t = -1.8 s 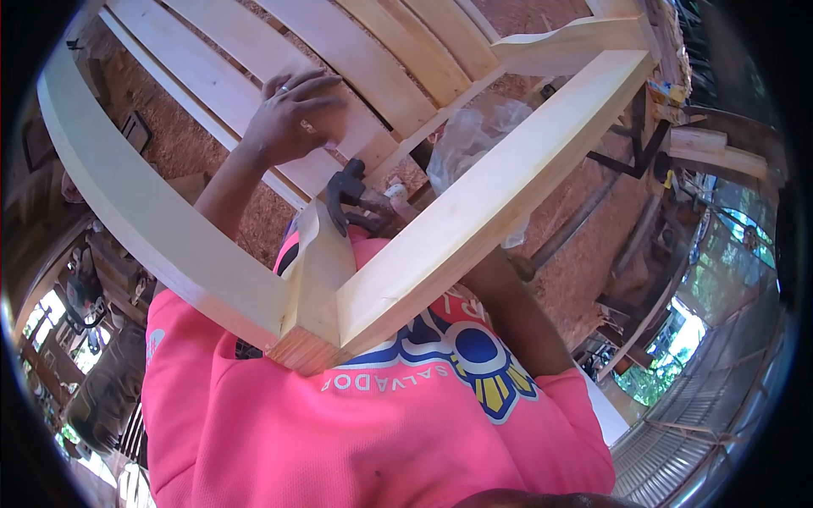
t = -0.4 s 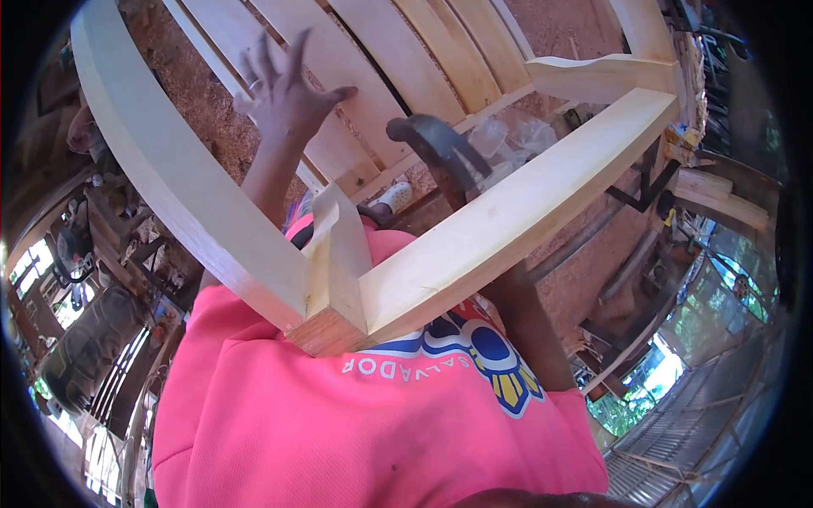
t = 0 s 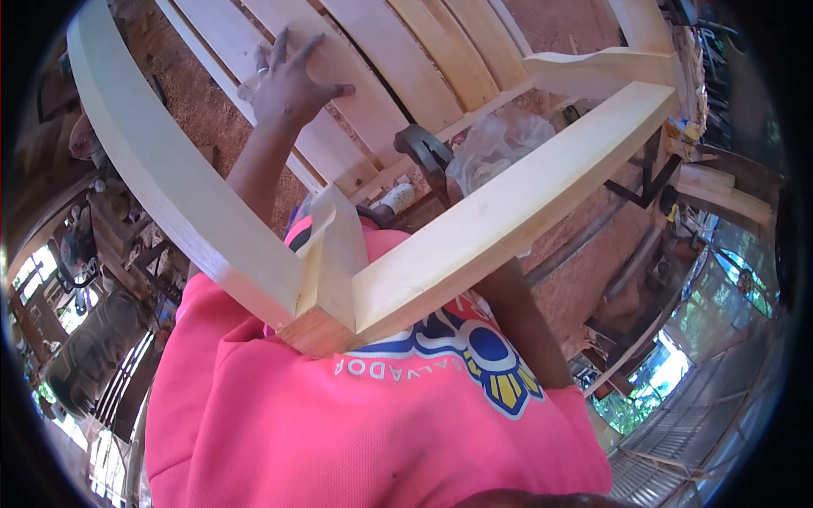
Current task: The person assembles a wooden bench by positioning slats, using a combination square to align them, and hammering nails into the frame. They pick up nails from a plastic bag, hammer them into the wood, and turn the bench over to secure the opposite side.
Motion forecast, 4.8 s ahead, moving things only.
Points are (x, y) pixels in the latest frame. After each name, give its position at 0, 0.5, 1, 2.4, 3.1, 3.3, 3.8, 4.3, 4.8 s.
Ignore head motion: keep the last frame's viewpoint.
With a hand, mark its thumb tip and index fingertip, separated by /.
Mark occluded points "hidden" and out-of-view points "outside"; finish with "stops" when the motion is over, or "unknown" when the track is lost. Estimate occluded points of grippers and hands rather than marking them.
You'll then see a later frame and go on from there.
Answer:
claw hammer with wooden handle: (431, 161) (446, 155) (420, 161) (427, 178) (427, 190) (430, 186) (429, 169) (428, 171) (429, 178)
left hand: (345, 89)/(317, 36) (345, 84)/(317, 31) (343, 88)/(318, 36) (286, 91)/(291, 95) (285, 95)/(285, 97) (271, 71)/(229, 56) (413, 63)/(416, 29) (410, 60)/(410, 24) (413, 58)/(416, 22)
right hand: (439, 246)/(446, 211) (455, 231)/(456, 210) (435, 230)/(440, 201) (395, 226)/(408, 204) (386, 193)/(407, 178) (386, 202)/(407, 187) (385, 213)/(405, 200) (388, 203)/(409, 192) (393, 202)/(412, 194)

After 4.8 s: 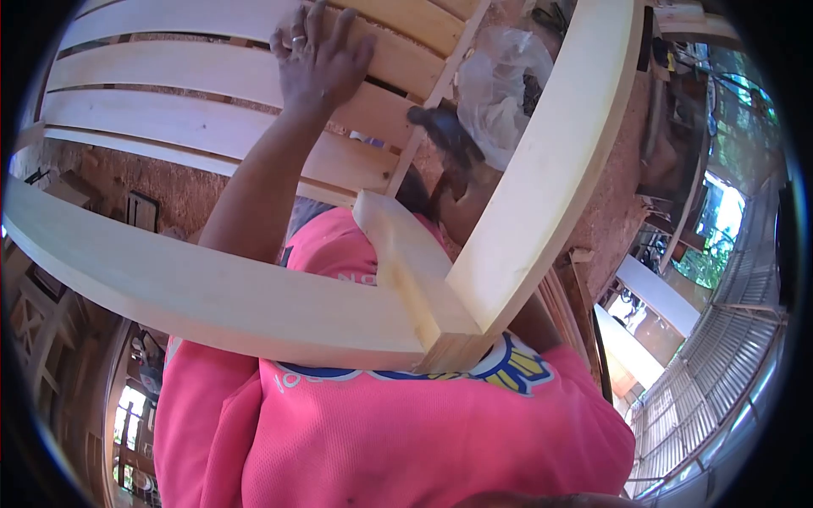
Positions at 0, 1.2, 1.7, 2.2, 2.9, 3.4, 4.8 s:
claw hammer with wooden handle: (451, 146) (500, 86) (482, 77) (499, 49) (477, 57) (466, 100) (391, 117)
left hand: (366, 39)/(346, 4) (394, 20)/outside (393, 15)/outside (391, 19)/outside (391, 18)/outside (387, 19)/outside (25, 201)/(51, 138)
right hand: (431, 186)/(443, 168) (464, 131)/(479, 127) (475, 110)/(491, 112) (482, 86)/(496, 94) (472, 89)/(488, 98) (454, 127)/(476, 126) (431, 176)/(441, 153)

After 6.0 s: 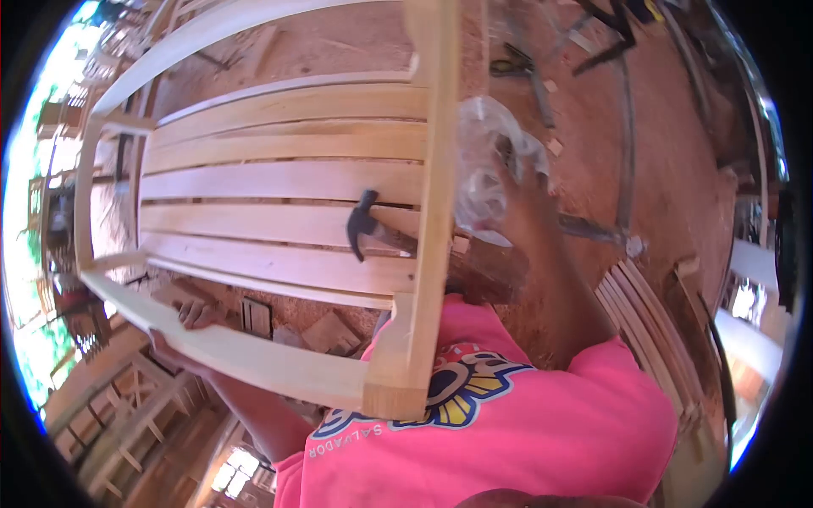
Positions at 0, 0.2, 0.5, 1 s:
right hand: (483, 208)/(501, 155) (494, 181)/(496, 149) (519, 167)/(516, 156) (515, 162)/(518, 145)

